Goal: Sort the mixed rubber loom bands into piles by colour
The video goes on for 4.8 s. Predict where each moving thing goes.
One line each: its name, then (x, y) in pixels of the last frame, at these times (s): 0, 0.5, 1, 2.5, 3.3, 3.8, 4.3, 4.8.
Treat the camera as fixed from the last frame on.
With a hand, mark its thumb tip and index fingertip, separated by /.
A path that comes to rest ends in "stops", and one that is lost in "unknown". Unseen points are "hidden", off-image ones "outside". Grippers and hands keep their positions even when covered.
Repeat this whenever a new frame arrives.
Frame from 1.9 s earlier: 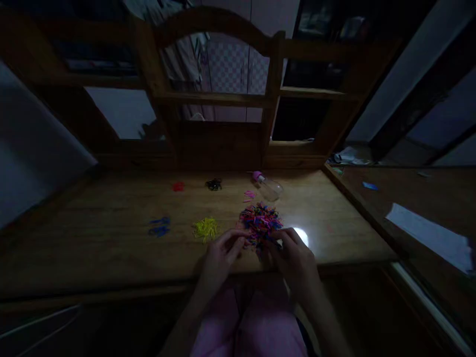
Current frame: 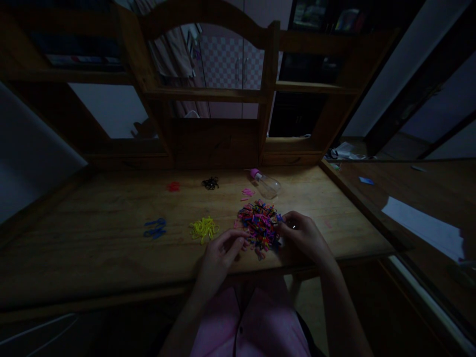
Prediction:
blue loom band: (280, 219) (280, 220) (276, 221) (146, 223) hidden hidden hidden hidden
left hand: (244, 238)/(248, 238) (244, 238)/(248, 238) (244, 239)/(248, 238) (243, 243)/(247, 238) (246, 241)/(252, 239) (251, 242)/(252, 245) (250, 241)/(250, 252) (250, 241)/(250, 251)
right hand: (281, 224)/(281, 225) (279, 224)/(279, 222) (275, 220)/(272, 217) (159, 223)/(154, 227) (229, 191)/(227, 196) (288, 241)/(285, 237) (283, 234)/(277, 231) (283, 233)/(278, 231)

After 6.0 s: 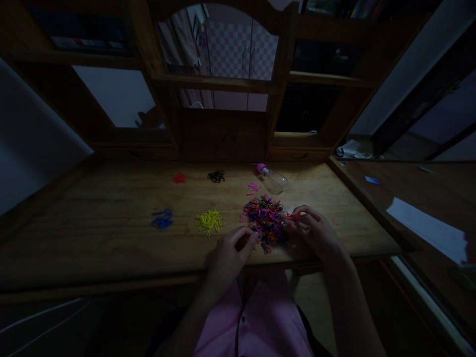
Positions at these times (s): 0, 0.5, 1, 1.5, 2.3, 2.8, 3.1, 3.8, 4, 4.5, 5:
red loom band: (295, 215) (284, 208) (226, 194) (171, 182) stops
left hand: (258, 234)/(256, 246) (257, 234)/(257, 245) (255, 233)/(255, 247) (255, 234)/(258, 242) (247, 235)/(250, 239) stops
right hand: (295, 215)/(297, 215) (296, 217)/(289, 207) unknown

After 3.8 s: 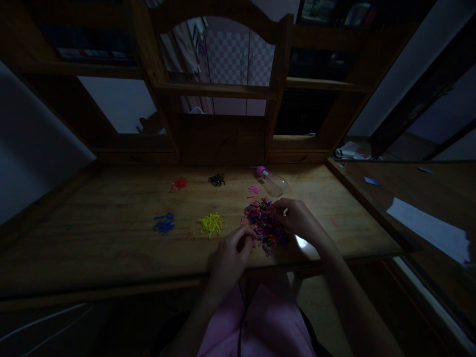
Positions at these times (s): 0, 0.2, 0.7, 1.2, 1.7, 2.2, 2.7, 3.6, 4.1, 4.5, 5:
pink loom band: hidden hidden hidden hidden hidden (272, 206) (271, 208) (253, 188) (252, 189) (251, 190) hidden
right hand: (276, 214)/(268, 211) (275, 214)/(266, 212) (275, 212)/(273, 209) (270, 213)/(266, 217) (270, 214)/(266, 216) (275, 207)/(271, 206) (274, 210)/(271, 208) (258, 188)/(253, 183) unknown

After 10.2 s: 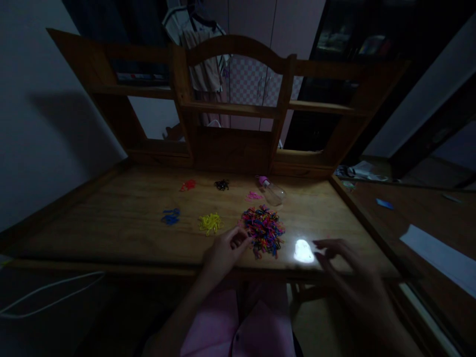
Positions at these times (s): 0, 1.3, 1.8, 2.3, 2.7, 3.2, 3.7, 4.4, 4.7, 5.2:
blue loom band: hidden (279, 240) (272, 234) (251, 238) (250, 240) (227, 230) (198, 230) (159, 216) stops
black loom band: hidden hidden hidden (256, 240) (254, 241) (250, 209) (215, 175) hidden hidden hidden
left hand: (252, 240)/(249, 243) (251, 242)/(249, 253) (259, 243)/(257, 227) (253, 245)/(255, 234) (250, 247)/(253, 241) (224, 232)/(225, 228) (194, 234)/(194, 230) (163, 222)/(157, 210) (175, 225)/(173, 214) (244, 246)/(254, 240)
right hand: (319, 257)/(314, 245) (282, 240)/(285, 242) (271, 233)/(272, 237) (258, 240)/(262, 244) (259, 247)/(254, 242) (251, 207)/(252, 208) (228, 179)/(232, 173) (295, 224)/(296, 221) (299, 241)/(299, 233) (284, 238)/(278, 227)

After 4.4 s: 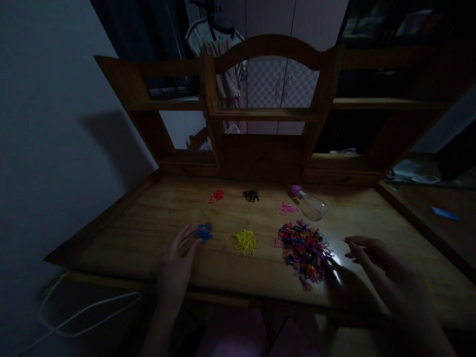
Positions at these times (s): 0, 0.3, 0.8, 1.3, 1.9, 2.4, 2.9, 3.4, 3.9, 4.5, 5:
left hand: (199, 238)/(192, 225) (213, 245)/(209, 232) (291, 272)/(301, 265) (288, 262)/(294, 262) (287, 263)/(292, 263) (287, 264)/(292, 263) (287, 265)/(293, 264) (287, 265)/(292, 265) (287, 265)/(294, 265) (288, 265)/(294, 265) (292, 263)/(296, 261)
right hand: (355, 250)/(351, 244) (364, 274)/(358, 260) (338, 265)/(327, 249) (337, 257)/(327, 247) (334, 259)/(327, 250) (336, 268)/(328, 261) (337, 268)/(332, 265) (344, 256)/(336, 252) (347, 259)/(341, 256) (332, 259)/(324, 257) (330, 264)/(333, 263)

